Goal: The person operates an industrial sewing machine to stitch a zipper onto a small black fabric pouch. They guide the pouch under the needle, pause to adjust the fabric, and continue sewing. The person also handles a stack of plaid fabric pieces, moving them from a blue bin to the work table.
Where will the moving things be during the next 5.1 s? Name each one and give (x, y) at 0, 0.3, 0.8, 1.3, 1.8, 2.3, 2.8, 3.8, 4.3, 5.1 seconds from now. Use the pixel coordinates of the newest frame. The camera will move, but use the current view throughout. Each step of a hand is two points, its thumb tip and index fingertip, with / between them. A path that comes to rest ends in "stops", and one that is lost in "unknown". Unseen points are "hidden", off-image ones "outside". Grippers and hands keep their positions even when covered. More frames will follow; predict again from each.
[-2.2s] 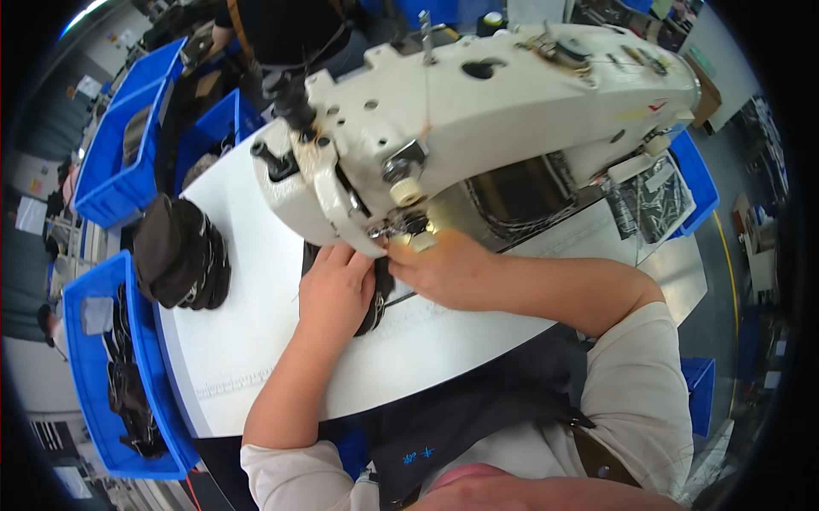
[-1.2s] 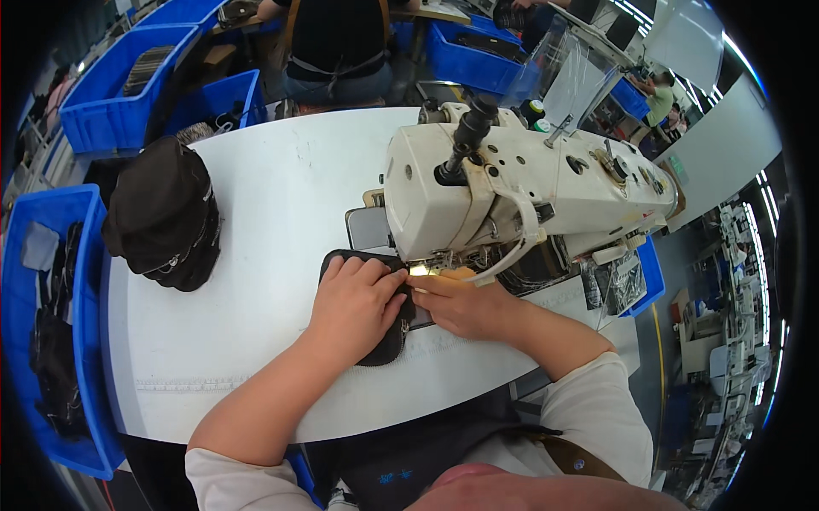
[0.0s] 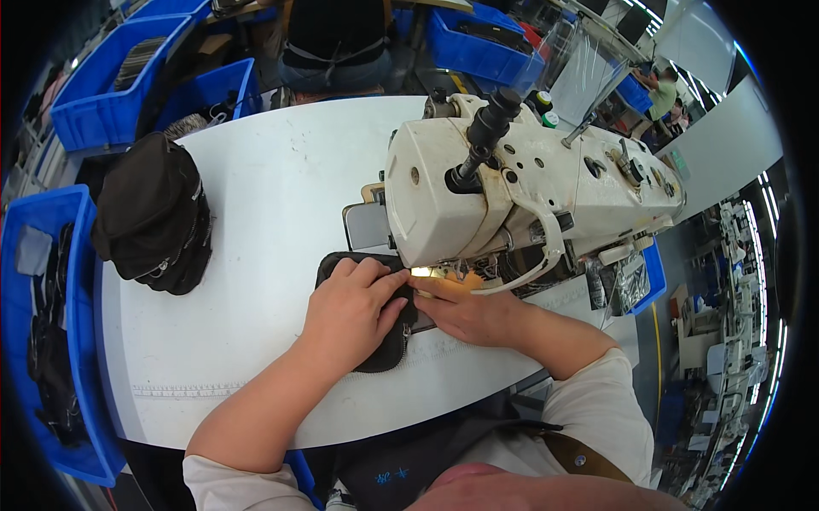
left hand: (396, 304)/(403, 274) (395, 306)/(400, 276) (394, 308)/(399, 280) (394, 305)/(399, 277) (395, 306)/(400, 277) (396, 310)/(401, 277) (400, 310)/(398, 280) (379, 332)/(391, 291) (400, 329)/(397, 293) (392, 356)/(401, 287)
right hand: (435, 312)/(423, 301) (435, 316)/(418, 302) (438, 317)/(418, 300) (432, 316)/(417, 304) (431, 315)/(416, 301) (435, 316)/(416, 300) (432, 313)/(417, 300) (425, 324)/(421, 318) (430, 320)/(429, 316) (432, 338)/(419, 328)

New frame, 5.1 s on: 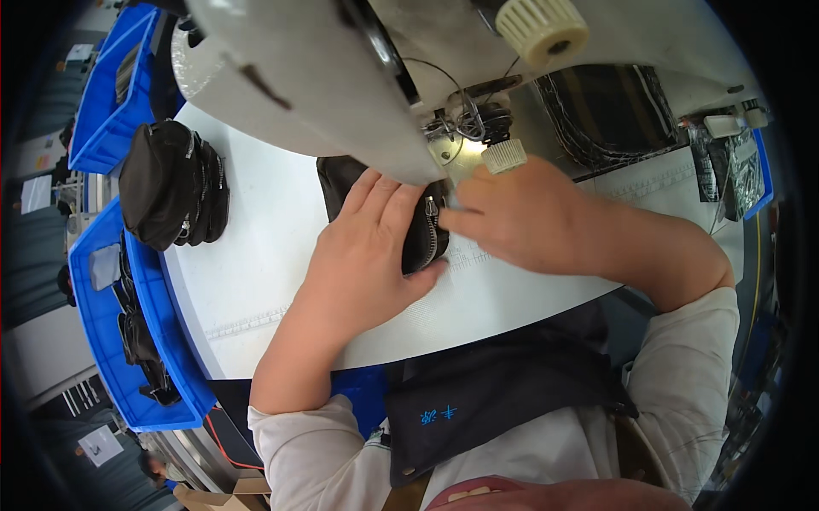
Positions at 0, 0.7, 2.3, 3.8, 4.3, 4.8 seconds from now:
black zippered fabric pouch: (390, 210) (397, 205) (387, 174) (368, 174) (379, 177) (390, 183)
left hand: (431, 259)/(422, 170) (394, 236)/(427, 190) (397, 172)/(403, 159) (412, 146)/(427, 124) (393, 174)/(403, 143) (391, 192)/(406, 164)
right hand: (482, 231)/(463, 219) (474, 259)/(453, 231) (473, 209)/(446, 191) (463, 268)/(418, 217) (472, 239)/(428, 204) (451, 234)/(439, 205)

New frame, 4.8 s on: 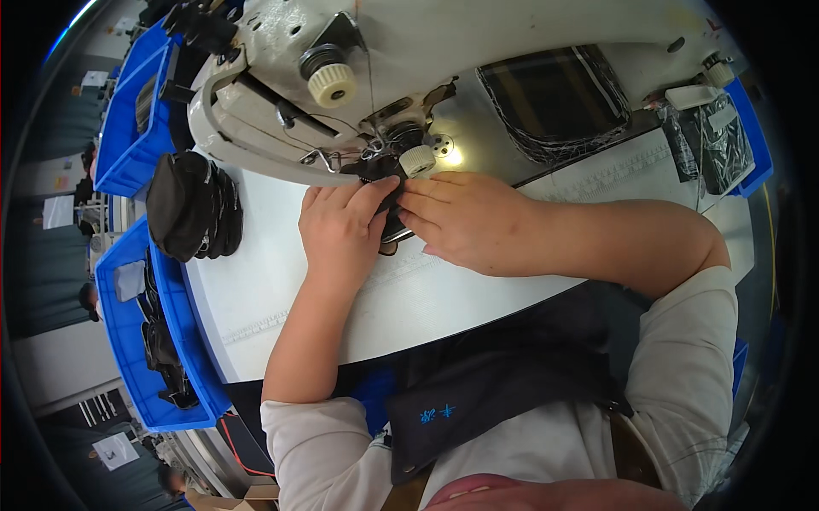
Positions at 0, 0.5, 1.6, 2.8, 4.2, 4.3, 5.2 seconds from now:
black zippered fabric pouch: (374, 198) (358, 199) (350, 193) (348, 187) (323, 186) (324, 186) (328, 180)
left hand: (377, 206)/(385, 181) (404, 209)/(408, 188) (393, 200)/(403, 180) (384, 186)/(387, 170) (388, 194)/(396, 173) (385, 192)/(396, 170) (394, 176)/(398, 164)
right hand: (429, 240)/(417, 214) (449, 250)/(438, 228) (441, 239)/(418, 214) (434, 236)/(413, 213) (438, 231)/(414, 206) (437, 230)/(415, 205) (418, 200)/(421, 191)

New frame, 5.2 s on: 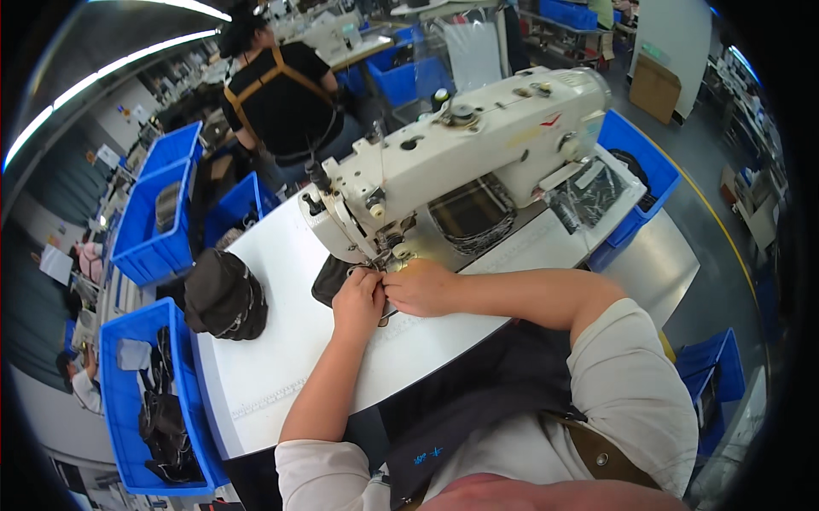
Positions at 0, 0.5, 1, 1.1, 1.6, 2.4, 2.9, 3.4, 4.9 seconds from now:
plaid fabric panel with straps: hidden (630, 69) (630, 69) (630, 69) (630, 69) (630, 69) (630, 69) (630, 69) (680, 266)
left hand: (380, 284)/(382, 276) (442, 360)/(443, 347) (447, 389)/(424, 383) (447, 387)/(428, 382) (446, 410)/(435, 400) (436, 398)/(423, 383) unknown
right hand: (396, 300)/(398, 293) (482, 384)/(472, 365) (484, 381)/(490, 348) (487, 375)/(492, 350) (502, 399)/(494, 388) (673, 203)/(657, 208) (681, 256)/(665, 261) (696, 259)/(676, 259) (649, 276)/(645, 278)

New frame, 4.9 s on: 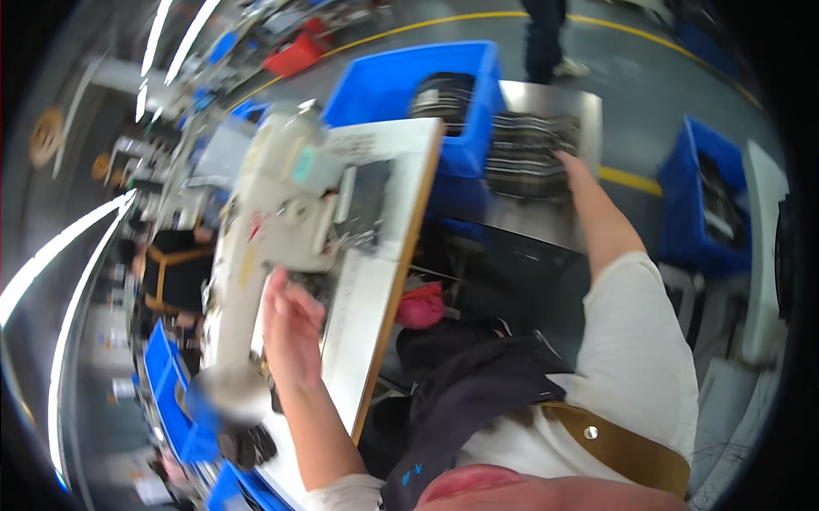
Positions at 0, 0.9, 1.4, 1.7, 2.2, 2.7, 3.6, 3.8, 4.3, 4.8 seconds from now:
plaid fabric panel with straps: (531, 156) (518, 189) (519, 202) (539, 236) (603, 266) (614, 268) (586, 243) (535, 265) (503, 330) (297, 509)
left hand: (284, 306)/(285, 278) (435, 371)/(445, 362) (432, 375)/(444, 366) (431, 375)/(442, 366) (416, 378)/(419, 371) (394, 386)/(402, 381) (406, 395)/(401, 390) (405, 405)/(402, 399) (414, 413)/(410, 408) (419, 411)/(420, 405)
right hand: (540, 162)/(540, 165) (539, 183)/(538, 189) (531, 187)/(525, 192) (548, 213)/(541, 217) (598, 232)/(598, 235) (624, 185)/(617, 188) (591, 164)/(586, 165) (549, 183)/(545, 186) (521, 223)/(513, 214) (272, 495)/(267, 470)

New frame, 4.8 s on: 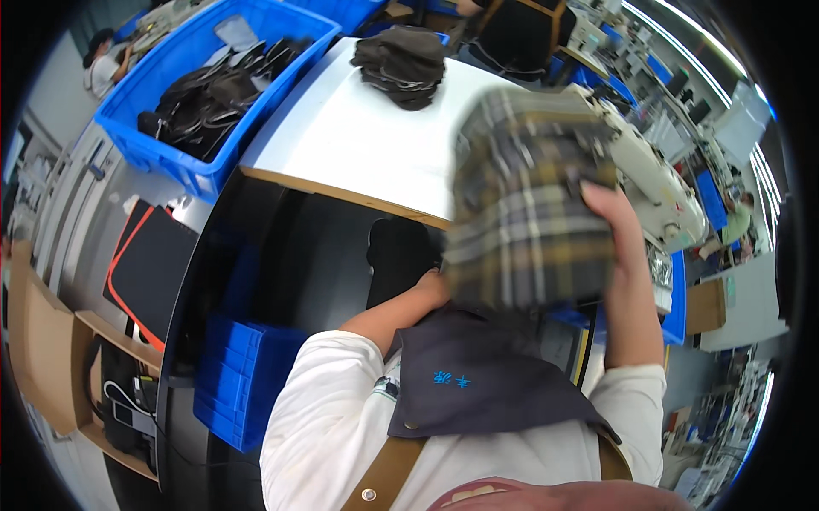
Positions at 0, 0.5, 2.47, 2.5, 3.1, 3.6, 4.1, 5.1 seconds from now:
black zippered fabric pouch: (507, 146) (507, 146) (503, 147) (502, 147) (497, 155) stops
plaid fabric panel with straps: (531, 198) (306, 128) stops
left hand: (448, 286)/(447, 283) (460, 289)/(465, 280) (522, 161)/(534, 164) (521, 161)/(532, 164) (510, 187)/(524, 171) (506, 169)/(515, 166) (506, 165)/(514, 166) (513, 164)/(519, 167)
right hand: (579, 182)/(564, 164) (379, 167)/(385, 136) (523, 189)/(516, 174) (523, 190)/(516, 175) (533, 189)/(529, 175) (536, 194)/(534, 194) (537, 196)/(532, 188) (534, 222)/(539, 190)

